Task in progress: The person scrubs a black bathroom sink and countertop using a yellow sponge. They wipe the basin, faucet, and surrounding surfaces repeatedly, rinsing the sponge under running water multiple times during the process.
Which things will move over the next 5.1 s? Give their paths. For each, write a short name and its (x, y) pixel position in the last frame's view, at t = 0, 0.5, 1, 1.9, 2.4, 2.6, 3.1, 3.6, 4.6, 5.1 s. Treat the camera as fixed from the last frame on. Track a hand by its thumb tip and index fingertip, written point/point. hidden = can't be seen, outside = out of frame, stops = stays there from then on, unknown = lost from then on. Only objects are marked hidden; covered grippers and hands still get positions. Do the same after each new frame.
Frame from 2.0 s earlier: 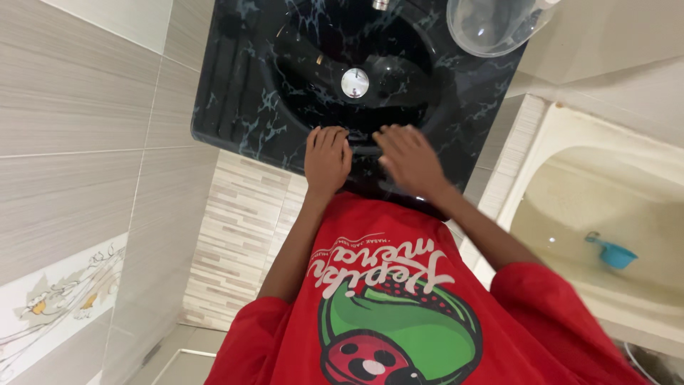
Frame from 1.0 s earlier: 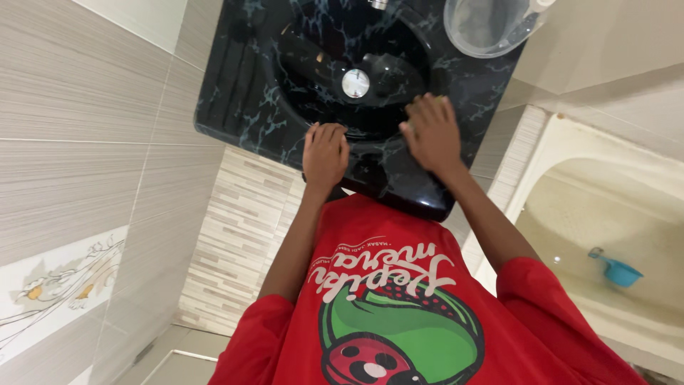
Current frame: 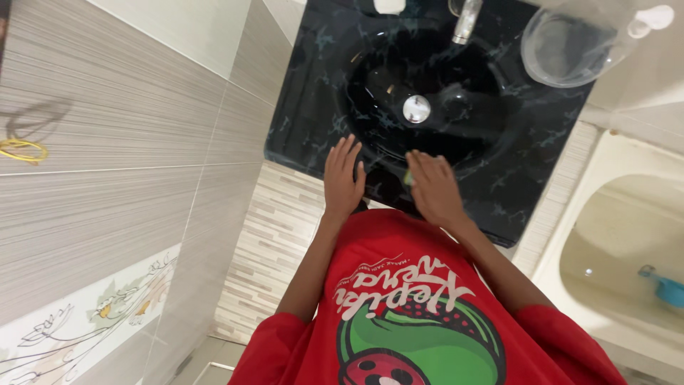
yellow-green sponge: (415, 175) (358, 144) (348, 136) (343, 149) (381, 170) (345, 147) (372, 170) (334, 117) (333, 134) (318, 94)
left hand: (361, 162)/(359, 144) (317, 146)/(314, 126) (315, 147)/(309, 126) (312, 144)/(297, 127) (312, 145)/(298, 128) (312, 146)/(298, 128) (315, 146)/(299, 129) (322, 143)/(299, 126) (306, 141)/(301, 130) (302, 140)/(297, 130)
right hand: (413, 183)/(410, 153) (358, 153)/(360, 124) (347, 147)/(348, 117) (345, 156)/(342, 127) (380, 175)/(375, 149) (345, 152)/(345, 123) (375, 179)/(373, 149) (334, 124)/(343, 98) (336, 145)/(337, 113) (320, 102)/(316, 74)

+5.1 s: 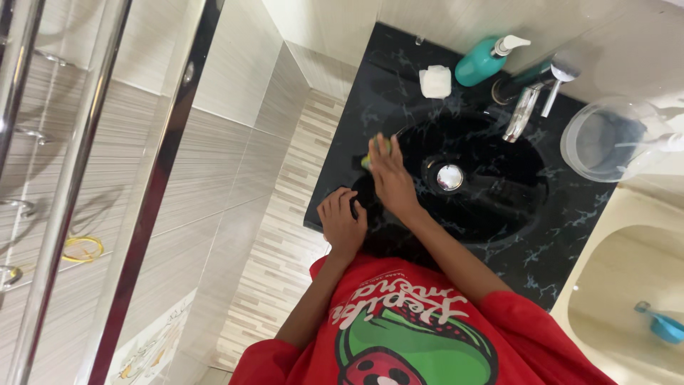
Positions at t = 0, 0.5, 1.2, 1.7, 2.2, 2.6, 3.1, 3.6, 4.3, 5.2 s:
yellow-green sponge: (373, 159) (379, 199) (378, 153) (384, 152) (373, 182) (380, 165) (391, 152) (396, 177) (403, 210) (393, 176)
right hand: (374, 166)/(372, 142) (379, 221)/(365, 199) (377, 170)/(368, 147) (383, 167)/(376, 142) (371, 206)/(357, 186) (377, 178)/(371, 155) (376, 173)/(380, 146) (388, 165)/(394, 140) (404, 223)/(402, 206) (397, 183)/(396, 178)

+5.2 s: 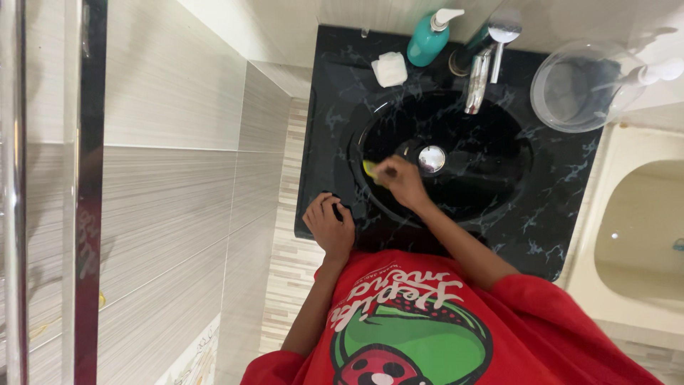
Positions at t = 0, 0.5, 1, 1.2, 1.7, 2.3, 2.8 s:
yellow-green sponge: (373, 170) (376, 176) (404, 124) (378, 176) (422, 205) (491, 190) (499, 207)
left hand: (339, 204)/(337, 200) (340, 204)/(338, 200) (341, 203)/(340, 199) (342, 203)/(340, 199) (340, 200)/(339, 196) (346, 197)/(343, 194) (460, 222)/(455, 204)
right hand: (378, 176)/(376, 171) (377, 183)/(376, 174) (400, 132)/(405, 123) (379, 189)/(380, 177) (422, 210)/(422, 202) (477, 209)/(483, 201) (496, 225)/(489, 213)

